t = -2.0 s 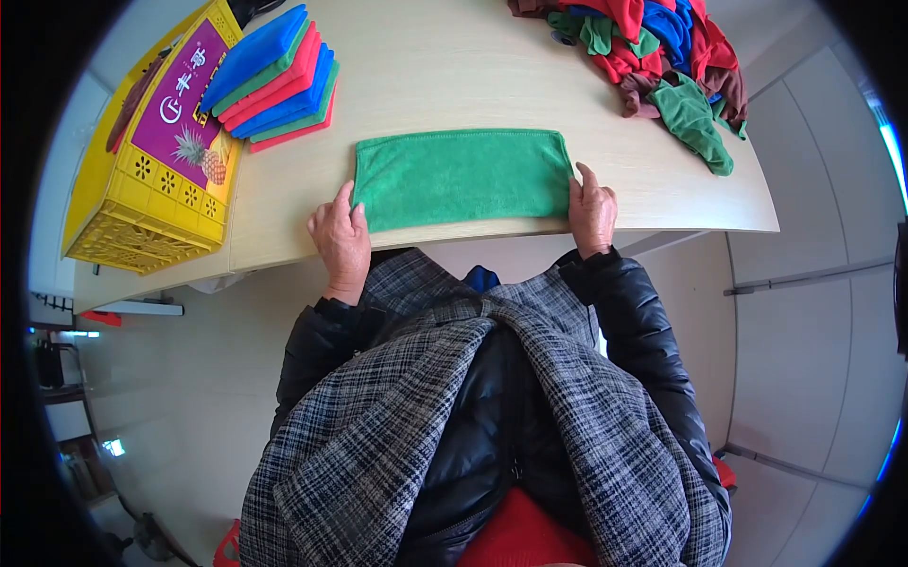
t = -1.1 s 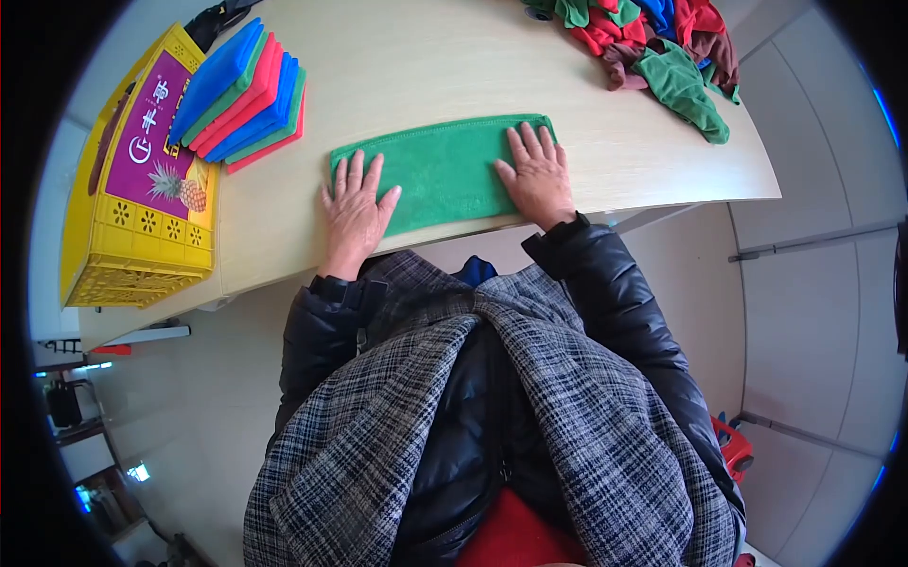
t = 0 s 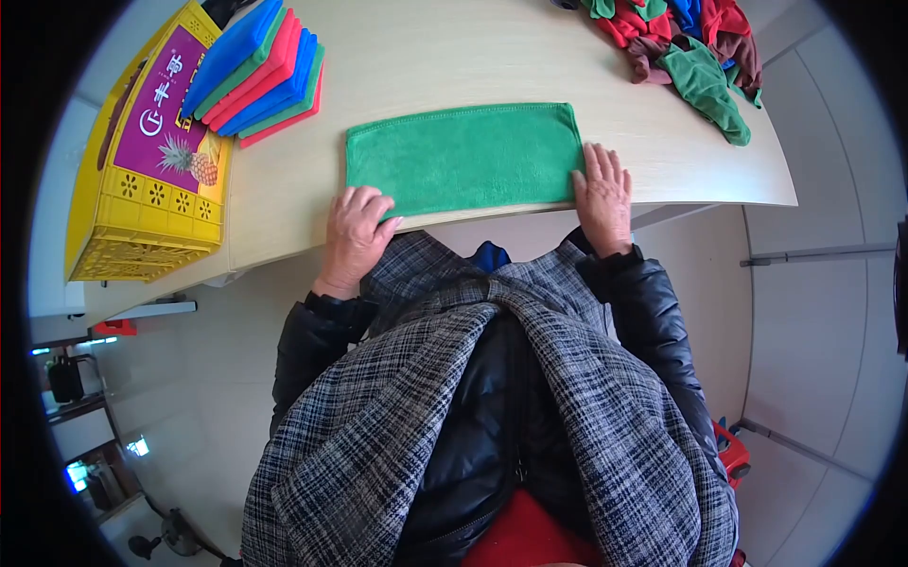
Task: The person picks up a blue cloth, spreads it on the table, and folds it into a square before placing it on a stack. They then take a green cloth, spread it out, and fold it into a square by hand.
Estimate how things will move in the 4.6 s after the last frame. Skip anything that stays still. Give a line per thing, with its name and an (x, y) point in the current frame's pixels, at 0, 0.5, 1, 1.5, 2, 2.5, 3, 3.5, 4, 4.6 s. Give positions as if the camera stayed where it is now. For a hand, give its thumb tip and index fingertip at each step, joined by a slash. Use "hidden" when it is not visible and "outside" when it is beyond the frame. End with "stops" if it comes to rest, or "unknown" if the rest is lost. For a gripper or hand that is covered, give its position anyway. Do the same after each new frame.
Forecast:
green cloth: (464, 159) (464, 159) (464, 159) (464, 159) (464, 159) (464, 159) (464, 159) (452, 150) (436, 138) (495, 134)
left hand: (396, 219)/(389, 207) (418, 157)/(409, 126) (406, 161)/(383, 124) (458, 161)/(440, 122) (479, 163)/(460, 120) (448, 166)/(430, 124) (374, 162)/(347, 154) (350, 132)/(360, 123) (367, 80)/(374, 79) (527, 115)/(509, 115)
right hand: (578, 175)/(590, 145) (516, 140)/(534, 105) (506, 144)/(526, 106) (461, 158)/(466, 119) (493, 146)/(506, 110) (521, 142)/(537, 110) (475, 154)/(489, 115) (441, 149)/(450, 113) (432, 190)/(429, 153) (456, 243)/(445, 197)

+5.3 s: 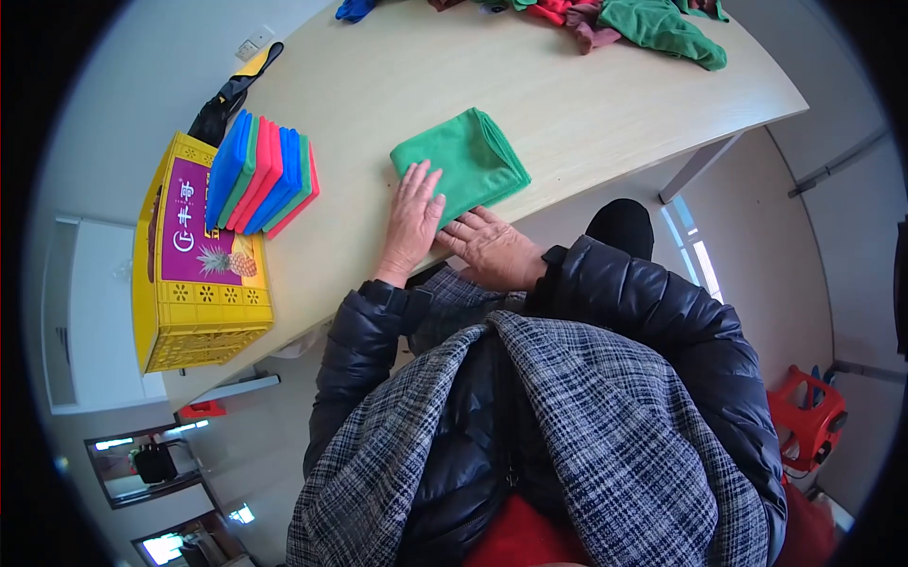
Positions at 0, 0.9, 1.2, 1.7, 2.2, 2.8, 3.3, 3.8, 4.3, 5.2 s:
left hand: (437, 193)/(431, 173) (455, 202)/(438, 169) unknown
right hand: (466, 267)/(438, 233) (485, 174)/(518, 146) (476, 154)/(504, 139) (484, 138)/(497, 132) (494, 136)/(507, 132) (455, 167)/(453, 130) stops

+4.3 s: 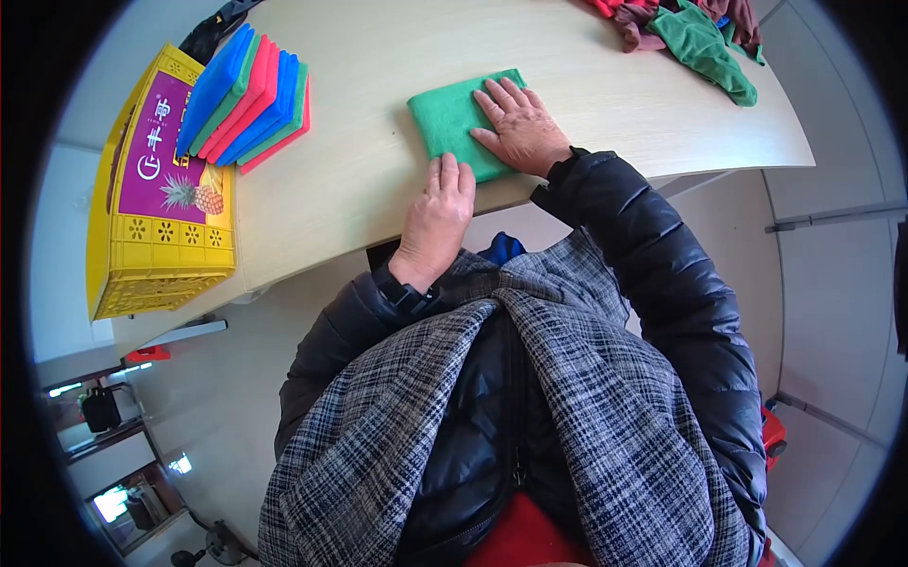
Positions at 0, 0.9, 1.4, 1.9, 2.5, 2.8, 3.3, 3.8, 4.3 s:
left hand: (451, 191)/(456, 169) (471, 141)/(454, 106) (493, 165)/(478, 120) (494, 177)/(486, 129) (501, 180)/(501, 130) (515, 165)/(520, 124) (524, 173)/(519, 132) (470, 160)/(459, 123) (460, 133)/(446, 99)

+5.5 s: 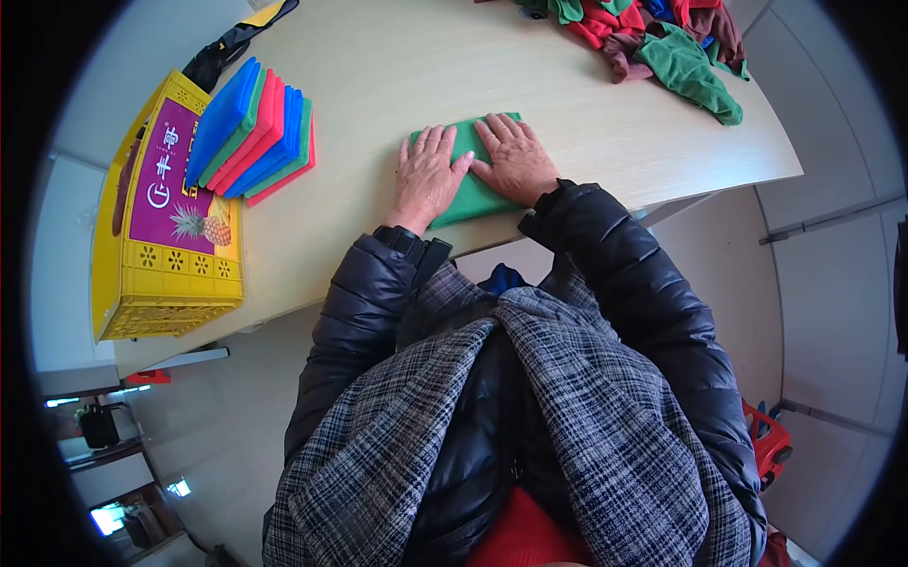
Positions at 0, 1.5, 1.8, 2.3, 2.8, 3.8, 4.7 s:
green cloth: (474, 167) (474, 167) (475, 165) (495, 179) stops
left hand: (466, 155)/(450, 127) (464, 178)/(452, 143) (455, 162)/(443, 131) (442, 201)/(422, 168) (503, 173)/(484, 134) (508, 169)/(489, 129) (450, 254)/(445, 237)
right hand: (470, 161)/(481, 122) (475, 172)/(478, 136) (481, 171)/(485, 136) (497, 176)/(492, 151) (491, 180)/(494, 140) (500, 174)/(506, 135) (492, 168)/(500, 128)

